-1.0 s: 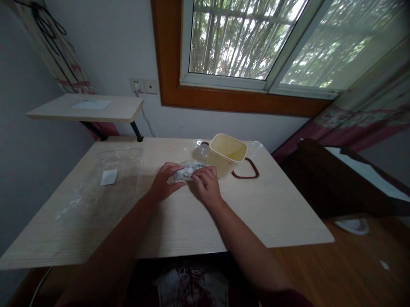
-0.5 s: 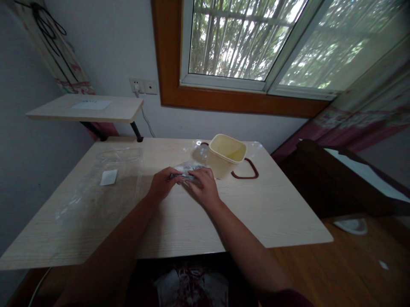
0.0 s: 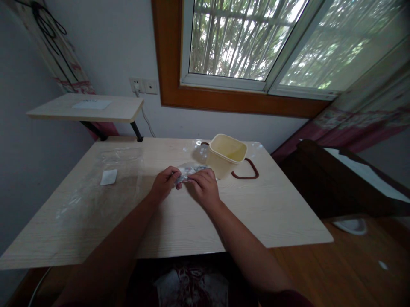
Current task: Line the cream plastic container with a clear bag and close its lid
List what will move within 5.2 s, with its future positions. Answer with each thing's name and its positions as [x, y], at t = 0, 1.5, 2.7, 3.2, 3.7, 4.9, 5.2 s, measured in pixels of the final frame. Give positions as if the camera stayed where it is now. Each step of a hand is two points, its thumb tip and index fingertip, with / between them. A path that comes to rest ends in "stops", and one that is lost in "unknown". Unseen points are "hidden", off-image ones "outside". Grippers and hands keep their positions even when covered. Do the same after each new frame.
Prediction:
left hand: [180, 172]/[180, 177] [178, 177]/[187, 173] [175, 174]/[173, 182] [161, 163]/[165, 167] [179, 174]/[178, 169] [181, 177]/[184, 169] [181, 178]/[182, 175]

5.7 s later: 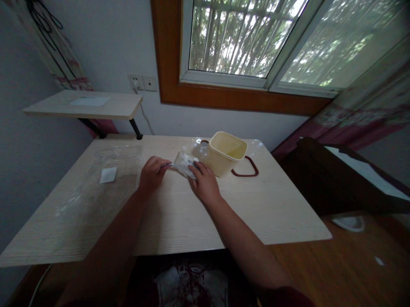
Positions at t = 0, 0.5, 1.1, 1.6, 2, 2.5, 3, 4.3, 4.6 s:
clear bag filled with white tissues: [184, 165] [181, 165] [177, 176] [178, 177] [177, 176] [182, 177] [187, 175] [190, 170] [192, 173]
left hand: [170, 166]/[171, 164] [159, 159]/[160, 160] [147, 157]/[138, 151] [174, 169]/[177, 163] [164, 167]/[165, 161] [158, 169]/[160, 164] [160, 159]/[159, 159] [175, 177]/[174, 175] [165, 162]/[171, 163]
right hand: [192, 177]/[188, 166] [190, 181]/[185, 168] [184, 183]/[181, 172] [181, 186]/[179, 175] [181, 187]/[179, 177] [187, 178]/[188, 178] [194, 174]/[193, 174] [185, 182]/[184, 176] [197, 178]/[193, 176]

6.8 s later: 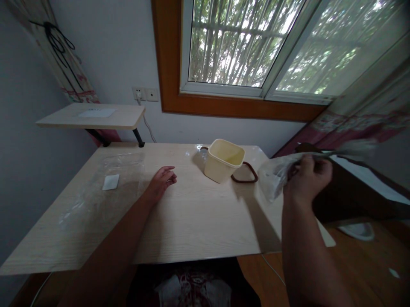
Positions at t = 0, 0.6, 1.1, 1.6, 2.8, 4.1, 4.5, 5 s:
clear bag filled with white tissues: [274, 176] [240, 177] [243, 175] [246, 175] [254, 173] stops
cream plastic container: [224, 160] [224, 160] [224, 160] [224, 160] [224, 160] [204, 160] stops
left hand: [173, 172]/[174, 169] [174, 173]/[176, 172] [175, 174]/[177, 173] [175, 174]/[177, 173] [178, 182]/[181, 180] [117, 185]/[110, 183] stops
right hand: [310, 155]/[309, 157] [247, 169]/[244, 168] [242, 176]/[243, 171] [246, 177]/[248, 172] [240, 178]/[244, 164] [201, 178]/[211, 161] [201, 180]/[211, 163] unknown

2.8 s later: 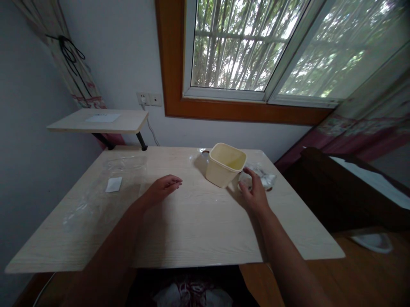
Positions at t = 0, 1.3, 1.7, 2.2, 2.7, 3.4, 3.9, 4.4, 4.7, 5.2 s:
cream plastic container: [225, 165] [205, 164] stops
small white square wipe: [113, 184] [116, 182] [116, 181] [115, 181] [124, 178] [185, 185] [196, 189] [195, 190] [195, 190] [207, 186]
left hand: [179, 185]/[182, 183] [119, 188]/[113, 186] [119, 185]/[115, 185] [117, 186]/[116, 186] [119, 180]/[119, 180] [179, 185]/[182, 184] [188, 187]/[190, 187] [189, 191]/[188, 193] [189, 191]/[188, 192] [183, 182]/[182, 185]
right hand: [241, 183]/[245, 168] [202, 182]/[212, 166] [201, 184]/[212, 167] unknown

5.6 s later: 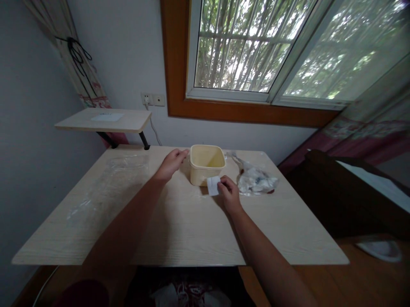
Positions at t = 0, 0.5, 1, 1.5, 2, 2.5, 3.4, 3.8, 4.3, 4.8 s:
cream plastic container: [207, 164] [205, 164] [188, 159] [188, 166] [190, 166] stops
small white square wipe: [213, 186] [212, 186] [212, 185] [213, 180] [208, 178] [192, 177] [185, 181] [185, 178] [191, 177] [183, 180]
left hand: [188, 150]/[185, 158] [193, 153]/[187, 162] [175, 159]/[171, 164] [174, 167]/[172, 170] unknown
right hand: [219, 183]/[220, 188] [218, 183]/[219, 188] [218, 182]/[219, 187] [218, 179]/[217, 181] [214, 181]/[213, 180] [194, 184]/[192, 179] [187, 190]/[188, 181] [189, 192]/[190, 179] [192, 189]/[194, 176] [187, 193]/[185, 179]

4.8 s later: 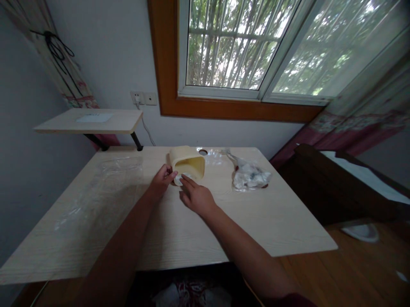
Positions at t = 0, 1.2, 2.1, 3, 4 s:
right hand: [183, 193]/[180, 179] [190, 191]/[188, 176] [187, 192]/[182, 178] [188, 192]/[182, 179] [193, 190]/[187, 176]

